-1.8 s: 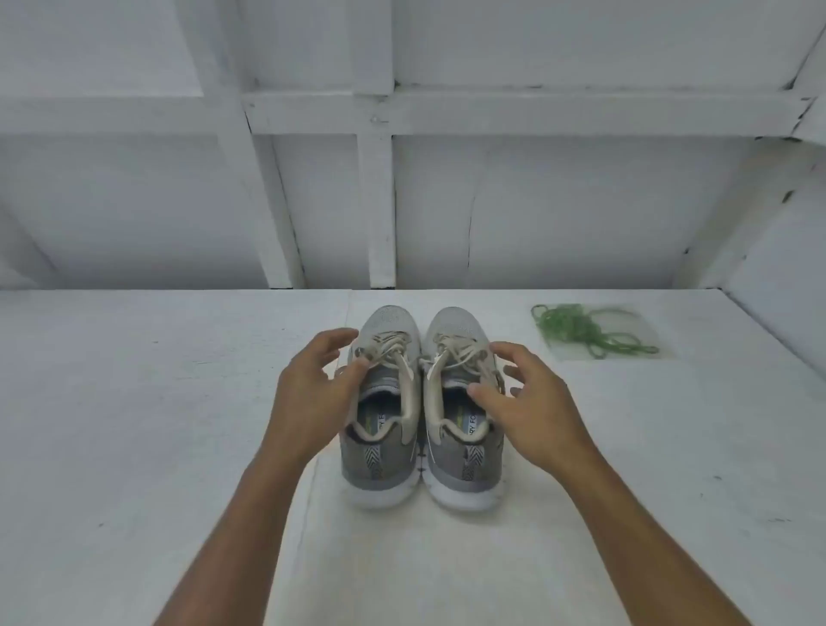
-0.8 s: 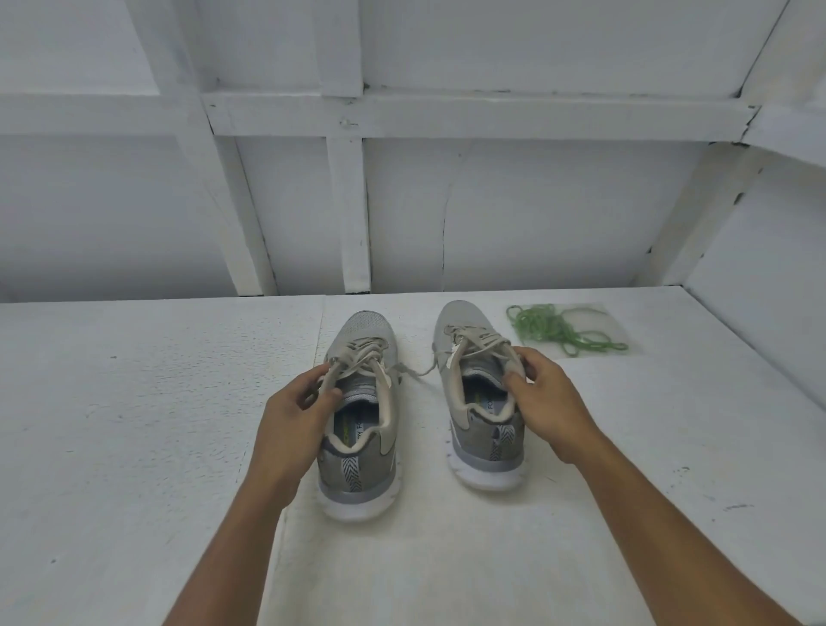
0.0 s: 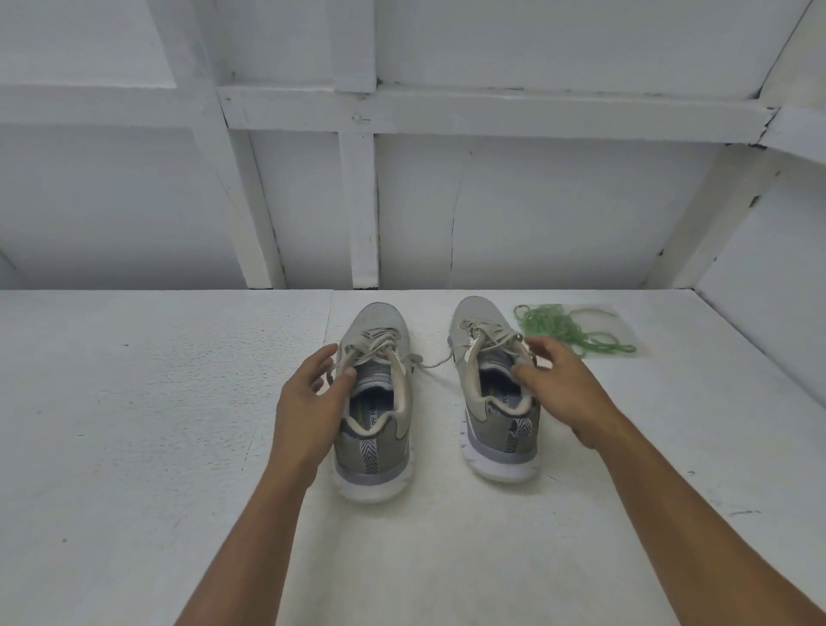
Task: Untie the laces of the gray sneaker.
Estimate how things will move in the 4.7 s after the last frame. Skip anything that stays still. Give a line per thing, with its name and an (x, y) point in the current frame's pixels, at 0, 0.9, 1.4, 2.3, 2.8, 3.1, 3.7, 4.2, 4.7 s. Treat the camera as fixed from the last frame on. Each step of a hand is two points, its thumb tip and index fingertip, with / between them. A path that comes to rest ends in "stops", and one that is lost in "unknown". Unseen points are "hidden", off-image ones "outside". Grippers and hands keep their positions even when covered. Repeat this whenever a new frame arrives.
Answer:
gray sneaker: (374, 403) (372, 410) (372, 408) (371, 406) (372, 405) (373, 406) (374, 412) (373, 407) (374, 421)
beige shoelace: (378, 346) (373, 345) (371, 344) (401, 330) (400, 348) (375, 344) (389, 343) (363, 343) (400, 353)
left hand: (349, 365)/(338, 341) (340, 351)/(344, 352) (342, 352)/(344, 354) (328, 362)/(336, 360) (335, 360)/(340, 360) (352, 347)/(347, 340) (406, 359)/(396, 351) (321, 309)/(318, 312) (401, 356)/(404, 341)
right hand: (514, 363)/(518, 336) (354, 358)/(358, 354) (389, 330)/(379, 317) (453, 292)/(445, 292) (457, 335)/(453, 321) (390, 347)/(401, 360) (412, 354)/(409, 393) (417, 358)/(409, 396) (413, 349)/(410, 395)

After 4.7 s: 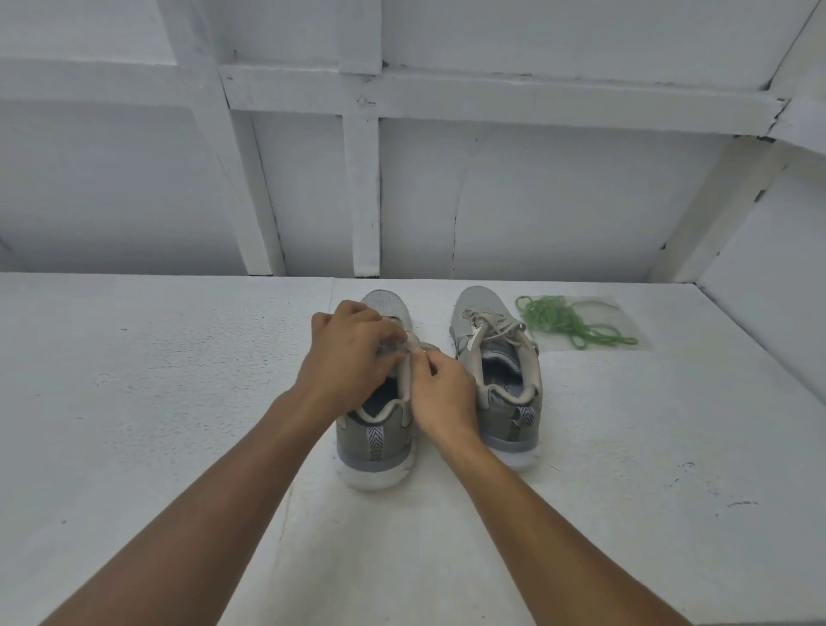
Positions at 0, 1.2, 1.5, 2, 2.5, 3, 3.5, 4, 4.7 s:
beige shoelace: (403, 339) (378, 331) (360, 337) (386, 324) (368, 331) (354, 342) (402, 317) (402, 334) (384, 332)
left hand: (404, 343)/(407, 328) (352, 333)/(342, 327) (350, 335)/(339, 343) (335, 340)/(348, 359) (335, 339)/(344, 369) (334, 343)/(343, 372) (333, 340)/(344, 366) (336, 338)/(346, 363) (391, 335)/(390, 319)
right hand: (416, 336)/(413, 382) (401, 336)/(412, 344) (366, 330)/(364, 326) (413, 287)/(413, 289) (382, 304)/(383, 309) (356, 336)/(360, 336) (438, 277)/(430, 278) (415, 301)/(419, 310) (410, 333)/(403, 359)

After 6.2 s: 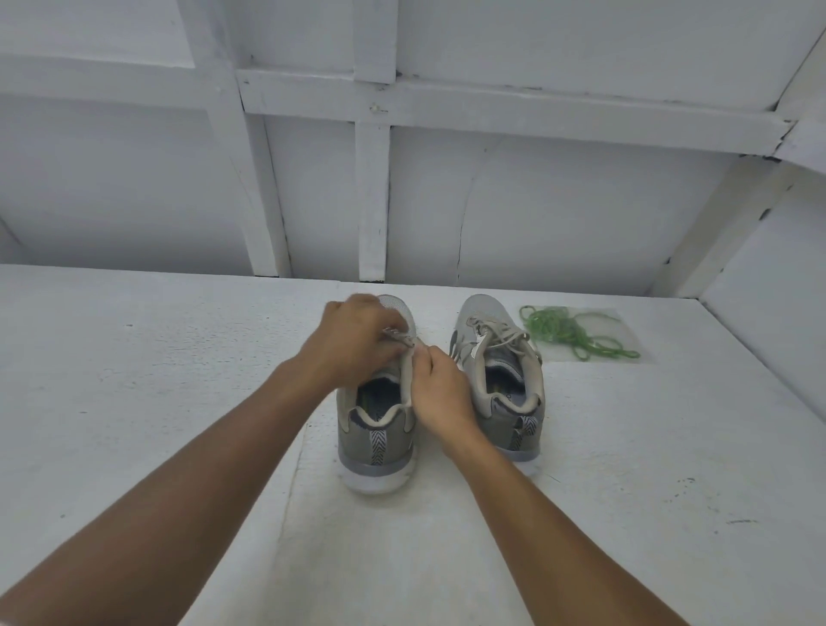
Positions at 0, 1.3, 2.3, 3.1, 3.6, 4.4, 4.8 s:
beige shoelace: (399, 336) (380, 336) (373, 333) (357, 342) (404, 320) (432, 313) (388, 331)
left hand: (404, 337)/(407, 317) (366, 334)/(352, 354) (340, 335)/(347, 368) (338, 338)/(346, 370) (342, 337)/(346, 372) (349, 335)/(350, 364) (372, 326)/(380, 319)
right hand: (423, 342)/(413, 369) (400, 331)/(412, 349) (400, 306)/(397, 282) (367, 341)/(362, 334) (440, 278)/(434, 282) (497, 246)/(486, 249) (392, 334)/(413, 350)

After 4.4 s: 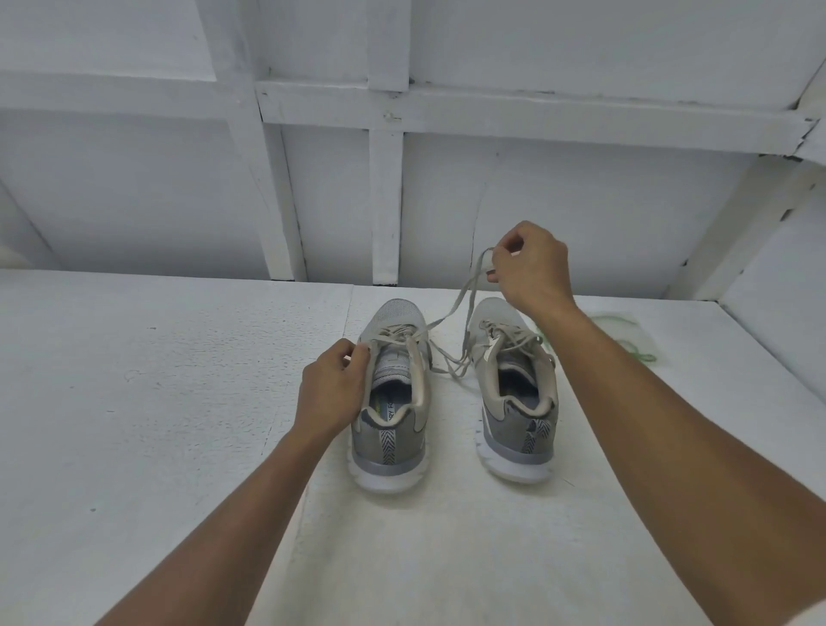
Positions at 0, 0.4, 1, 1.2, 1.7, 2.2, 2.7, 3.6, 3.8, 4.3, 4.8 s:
beige shoelace: (445, 316) (401, 334) (398, 332) (392, 331) (391, 324) (419, 335) (379, 320) (379, 339) (400, 338) (381, 339) (379, 340)
left hand: (363, 337)/(365, 366) (386, 329)/(393, 322) (383, 311)/(370, 316) (369, 312)/(358, 303) (362, 280)/(356, 283) (418, 332)/(408, 329) (334, 267)/(330, 271) (367, 313)/(360, 316) (389, 326)/(380, 330) (357, 334)/(375, 342) (350, 339)/(359, 367)
right hand: (509, 250)/(499, 253) (406, 337)/(426, 352) (433, 345)/(427, 372) (434, 345)/(428, 373) (431, 345)/(427, 372) (433, 346)/(428, 373) (432, 345)/(427, 374) (419, 341)/(425, 355) (409, 339)/(413, 326) (392, 335)/(388, 330) (384, 336)/(385, 330)

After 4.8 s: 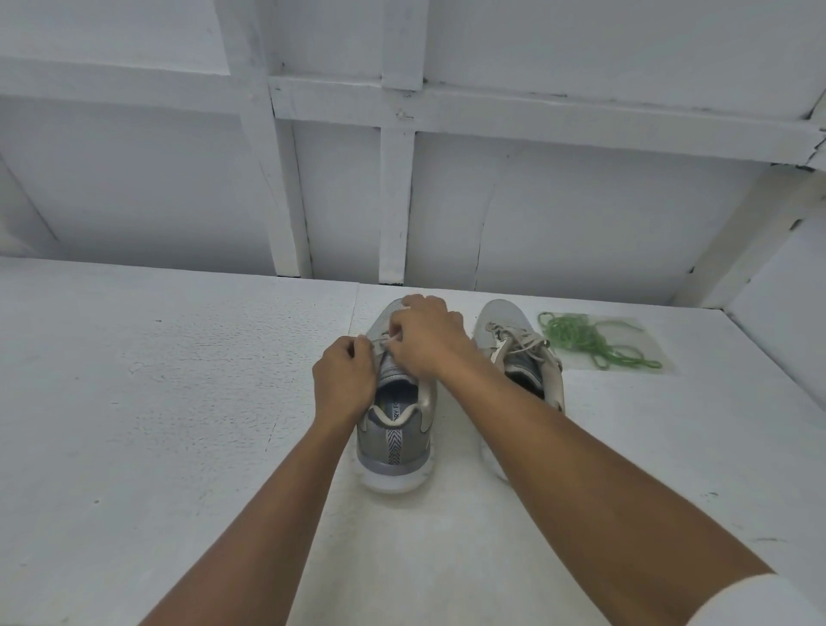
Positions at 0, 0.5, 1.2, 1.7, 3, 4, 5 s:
beige shoelace: (386, 339) (395, 332) (385, 339) (423, 316) (416, 334) (423, 335) (382, 322)
left hand: (358, 337)/(366, 365) (358, 335)/(367, 364) (358, 333)/(366, 364) (358, 334)/(368, 360) (410, 329)/(408, 330) (423, 332)/(415, 330) (356, 271)/(351, 256)
right hand: (391, 335)/(392, 330) (401, 312)/(410, 287) (398, 337)/(393, 331) (464, 256)/(455, 266) (430, 330)/(430, 351) (443, 339)/(431, 361) (443, 338)/(435, 365)

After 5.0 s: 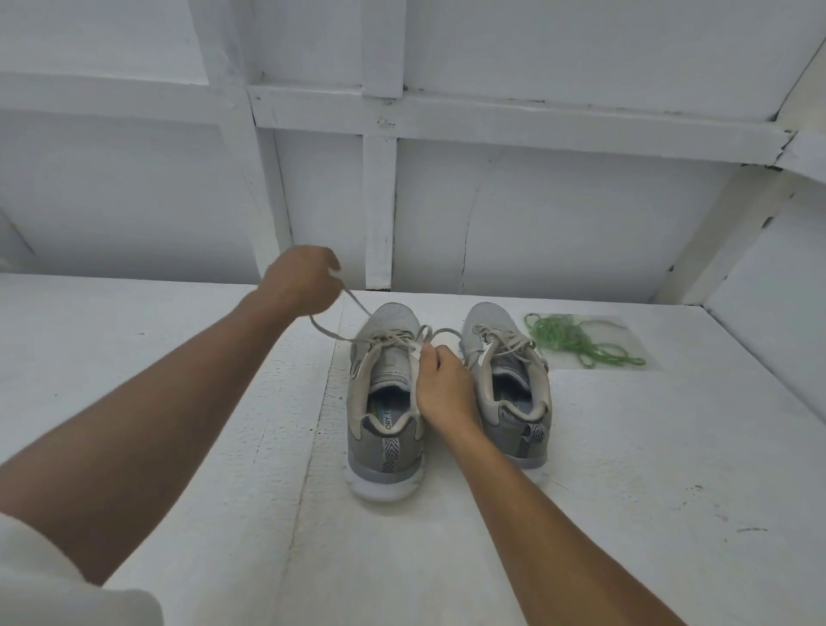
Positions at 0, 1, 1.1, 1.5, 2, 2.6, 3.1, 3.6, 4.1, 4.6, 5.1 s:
beige shoelace: (369, 328) (398, 333) (409, 336) (420, 351) (425, 338) (427, 341) (404, 340) (395, 339) (366, 343) (386, 339) (380, 340)
left hand: (341, 278)/(336, 263) (399, 338)/(393, 322) (403, 342)/(395, 337) (401, 346)/(395, 347) (401, 344)/(398, 345) (401, 345)/(398, 346) (399, 342)/(396, 344) (380, 322)/(378, 326) (327, 320)/(316, 324) (386, 337)/(379, 340) (350, 334)/(370, 339)
right hand: (430, 342)/(423, 370) (424, 327)/(424, 353) (432, 330)/(429, 339) (413, 344)/(417, 347) (454, 327)/(452, 335) (457, 336)/(459, 339) (418, 339)/(422, 367) (441, 353)/(427, 375) (438, 350)/(425, 370) (401, 327)/(389, 331) (397, 327)/(395, 330)

